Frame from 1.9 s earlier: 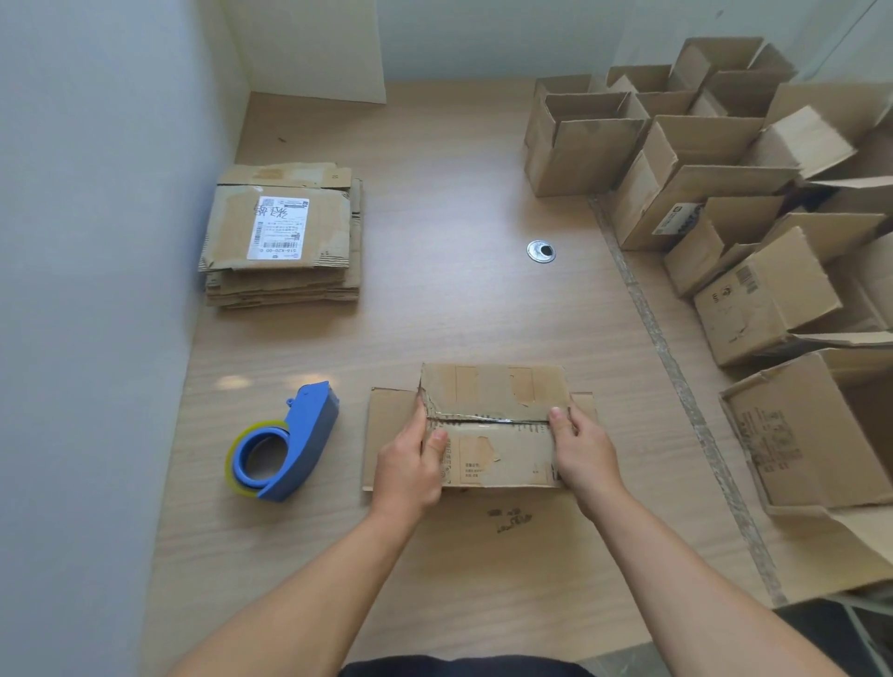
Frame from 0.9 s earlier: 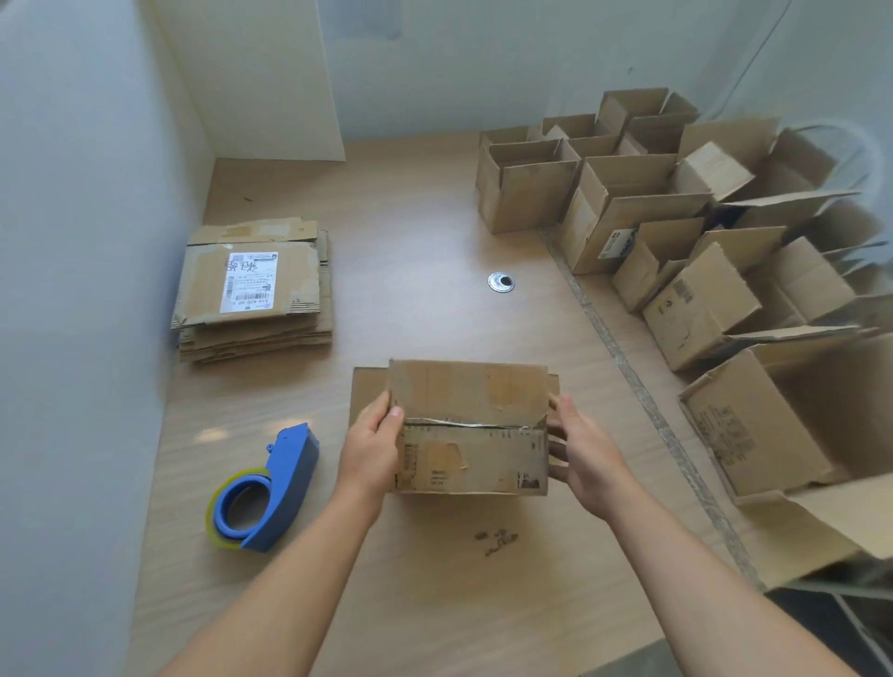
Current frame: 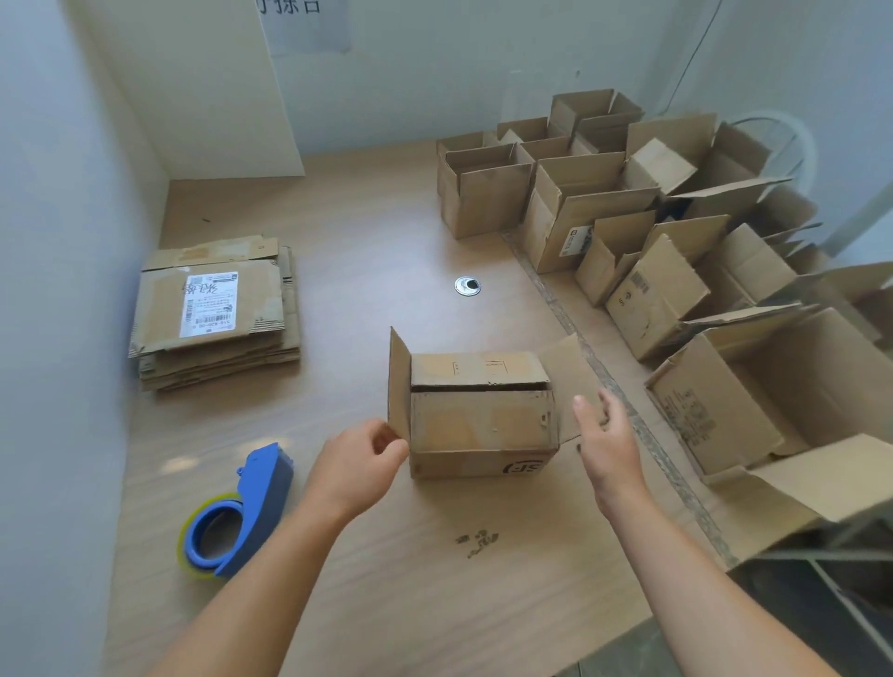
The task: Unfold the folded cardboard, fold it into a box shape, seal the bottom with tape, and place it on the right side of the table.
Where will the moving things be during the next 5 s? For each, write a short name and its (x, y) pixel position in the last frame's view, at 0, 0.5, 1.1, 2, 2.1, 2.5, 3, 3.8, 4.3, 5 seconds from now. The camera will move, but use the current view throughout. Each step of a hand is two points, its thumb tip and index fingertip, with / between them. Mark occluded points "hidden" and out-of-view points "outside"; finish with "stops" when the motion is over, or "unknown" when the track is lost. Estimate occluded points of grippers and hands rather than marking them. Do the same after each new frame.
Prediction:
cardboard box with SF logo: (483, 415) (484, 420) (479, 422) (470, 376) (470, 373) (473, 353) (495, 266) (474, 265) (478, 247) (499, 233)
left hand: (398, 437)/(400, 441) (439, 439)/(442, 409) (457, 499)/(456, 435) (459, 457)/(442, 414) (448, 439)/(433, 405) (427, 398)/(413, 381) (442, 297)/(423, 274) (422, 276)/(411, 252) (435, 250)/(424, 226) (465, 233)/(447, 205)
right hand: (575, 397)/(589, 390) (531, 373)/(523, 352) (521, 333)/(520, 338) (492, 386)/(491, 363) (481, 428)/(482, 389) (480, 414)/(474, 389) (486, 279)/(502, 275) (504, 299)/(496, 273) (501, 273)/(509, 252) (520, 249)/(534, 234)

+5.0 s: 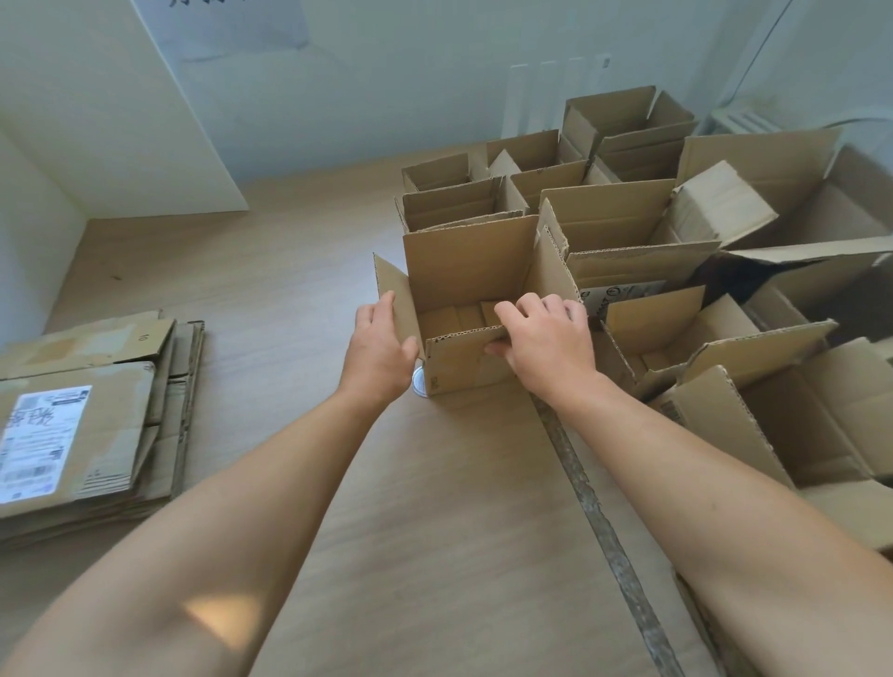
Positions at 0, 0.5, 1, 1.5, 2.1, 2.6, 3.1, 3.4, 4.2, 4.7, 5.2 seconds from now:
cardboard box with white shipping label: (49, 426) (49, 426) (49, 426) (48, 432) (71, 574) outside outside outside outside outside outside
left hand: (408, 333)/(384, 289) (371, 347)/(358, 309) (119, 470)/(108, 443) (62, 497)/(65, 451) outside outside outside outside outside outside outside
right hand: (493, 348)/(515, 328) (462, 341)/(486, 325) (202, 428)/(233, 402) (139, 488)/(174, 457) (215, 506)/(300, 424) outside outside outside outside outside outside

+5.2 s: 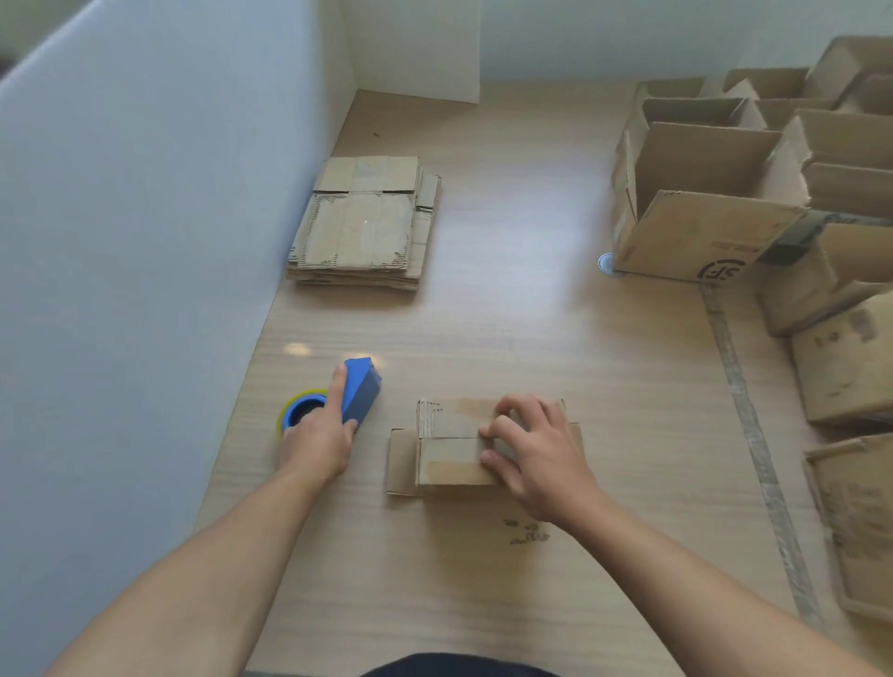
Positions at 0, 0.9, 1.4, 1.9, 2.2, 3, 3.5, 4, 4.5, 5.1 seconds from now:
cardboard box with white shipping label: (488, 444) (526, 464) (530, 476) (540, 457) (540, 457) (534, 458) (489, 445) (479, 442) stops
blue tape dispenser: (335, 401) (455, 435) (477, 448) (482, 449) (481, 448) (487, 445) (374, 423) (308, 410) (325, 429) (363, 447)
left hand: (348, 414)/(332, 362) (445, 460)/(471, 406) (455, 475)/(497, 410) (460, 479)/(502, 416) (457, 473)/(503, 417) (465, 469)/(515, 409) (393, 422)/(421, 380) (332, 408)/(362, 392) (355, 427)/(366, 417) (389, 422)/(382, 411)
right hand: (483, 450)/(489, 436) (516, 429)/(487, 417) (519, 419)/(508, 431) (611, 429)/(613, 442) (588, 429)/(602, 437) (541, 421)/(559, 425) (544, 419)/(559, 395) (545, 422)/(560, 401) (543, 422)/(559, 403) (501, 431)/(556, 406)

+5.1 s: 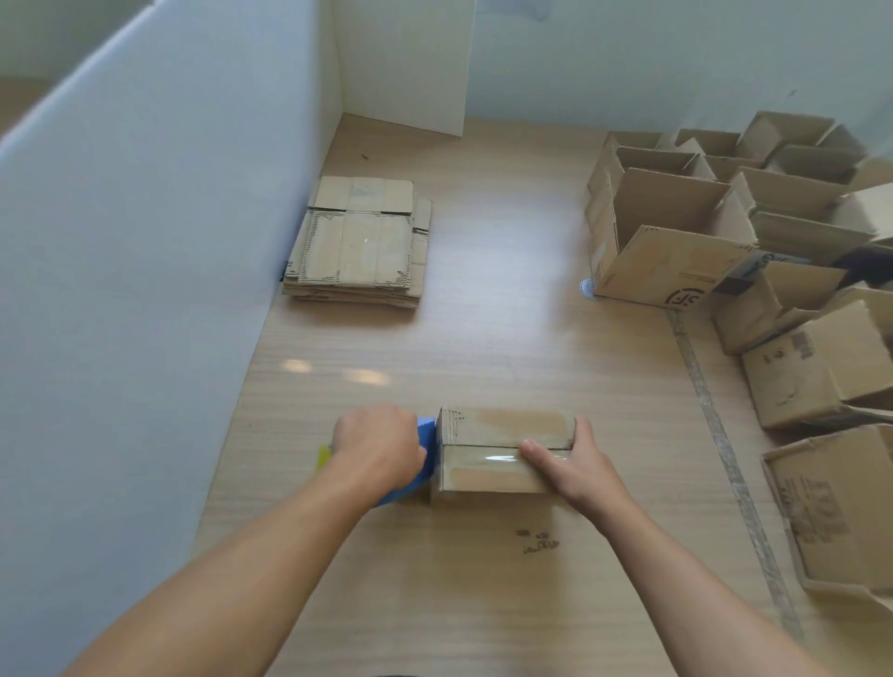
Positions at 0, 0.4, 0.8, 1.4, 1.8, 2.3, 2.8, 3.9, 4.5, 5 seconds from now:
cardboard box with white shipping label: (505, 451) (501, 452) (495, 447) (493, 445) (494, 439) (492, 442) (530, 432) stops
blue tape dispenser: (391, 461) (333, 436) stops
left hand: (414, 436)/(402, 426) (353, 450)/(343, 397) (489, 438)/(429, 383) (456, 429)/(431, 384) (447, 396)/(436, 382) (443, 407)/(441, 386) (465, 399)/(482, 369) (493, 432)/(506, 382) (487, 438)/(468, 446) (489, 452)/(480, 407)
right hand: (520, 441)/(563, 417) (545, 429)/(558, 424) (518, 428)/(559, 410) (539, 439)/(557, 412) (529, 424)/(556, 410) (559, 430)/(557, 412) (624, 409)/(581, 420) (588, 408)/(592, 371) (589, 388)/(593, 363) (588, 389)/(588, 373)

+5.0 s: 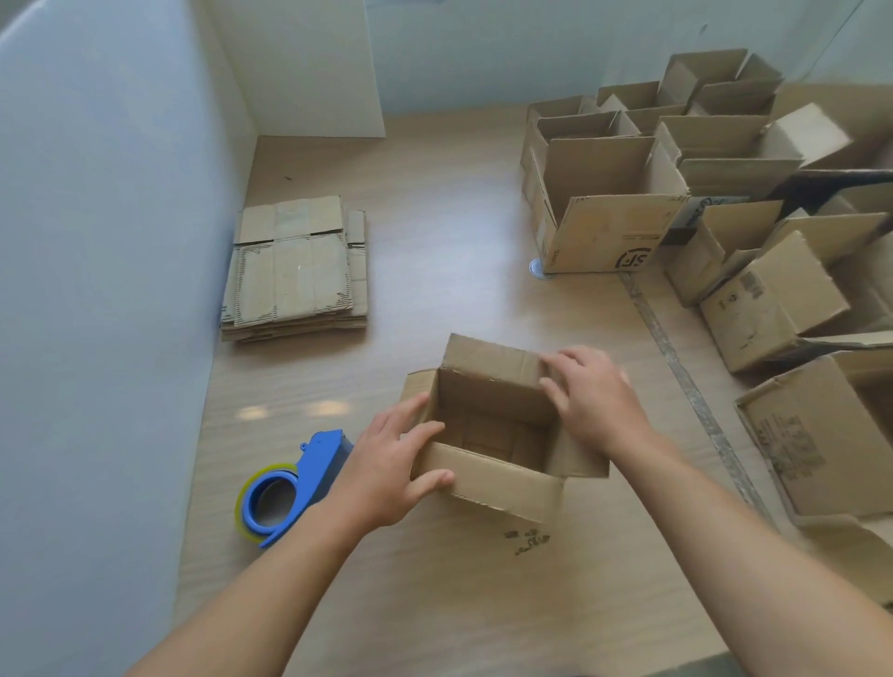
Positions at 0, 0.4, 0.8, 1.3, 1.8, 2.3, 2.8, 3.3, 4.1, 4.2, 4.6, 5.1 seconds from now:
cardboard box with white shipping label: (497, 429) (500, 437) (535, 407) (626, 315) (620, 266) (646, 249) (655, 252) stops
cardboard box with torn flaps: (289, 268) (289, 268) (289, 268) (289, 268) (289, 268) (289, 268) (289, 268) (291, 268) (434, 321) (460, 349) (509, 423) (511, 426)
left hand: (451, 470)/(441, 420) (423, 448)/(419, 424) (444, 432)/(451, 406) (535, 328)/(530, 305) (589, 313)/(581, 293) (558, 309)/(550, 288) (369, 309)/(362, 290) (312, 323)/(309, 284) (330, 328)/(347, 310) (364, 364)/(376, 340) (445, 466)/(431, 424) (511, 509)/(475, 451)
right hand: (544, 379)/(543, 361) (459, 508)/(468, 454) (524, 472)/(526, 426) (643, 359)/(639, 327) (667, 297)/(658, 268) (638, 272)/(642, 262) (434, 274)/(443, 270) (389, 311)/(391, 301) (512, 302)/(541, 268) (541, 324)/(566, 286) (577, 427)/(576, 404) (568, 438)/(550, 404)

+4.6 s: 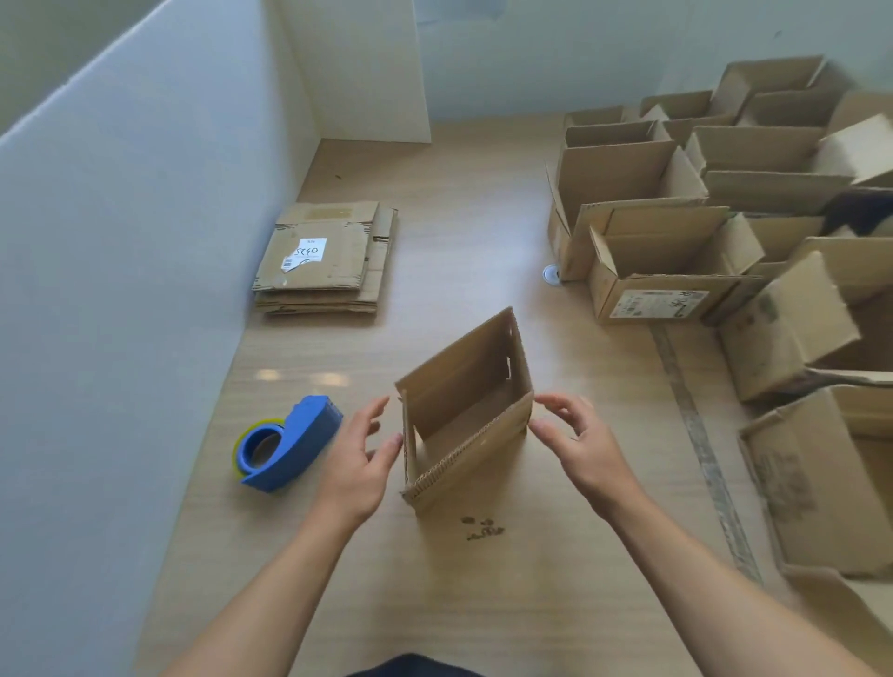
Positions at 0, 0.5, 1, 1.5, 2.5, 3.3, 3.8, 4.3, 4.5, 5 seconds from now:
cardboard box with torn flaps: (465, 408) (453, 406) (461, 424) (461, 419) (462, 446) (460, 440) (498, 436) stops
blue tape dispenser: (289, 444) (289, 444) (289, 444) (289, 444) (289, 444) (377, 426) (430, 443) stops
left hand: (396, 436)/(390, 397) (427, 475)/(418, 424) (430, 442)/(379, 371) (425, 422)/(412, 390) (363, 441)/(352, 401) (373, 452)/(392, 408) (417, 470)/(446, 414) (432, 454)/(455, 410) stops
right hand: (529, 421)/(531, 399) (504, 424)/(502, 393) (505, 411)/(541, 346) (498, 415)/(499, 383) (459, 453)/(457, 441) (464, 426)/(455, 391) (475, 430)/(476, 440) (566, 416)/(564, 426) (546, 420)/(564, 426) (528, 426)/(541, 424)

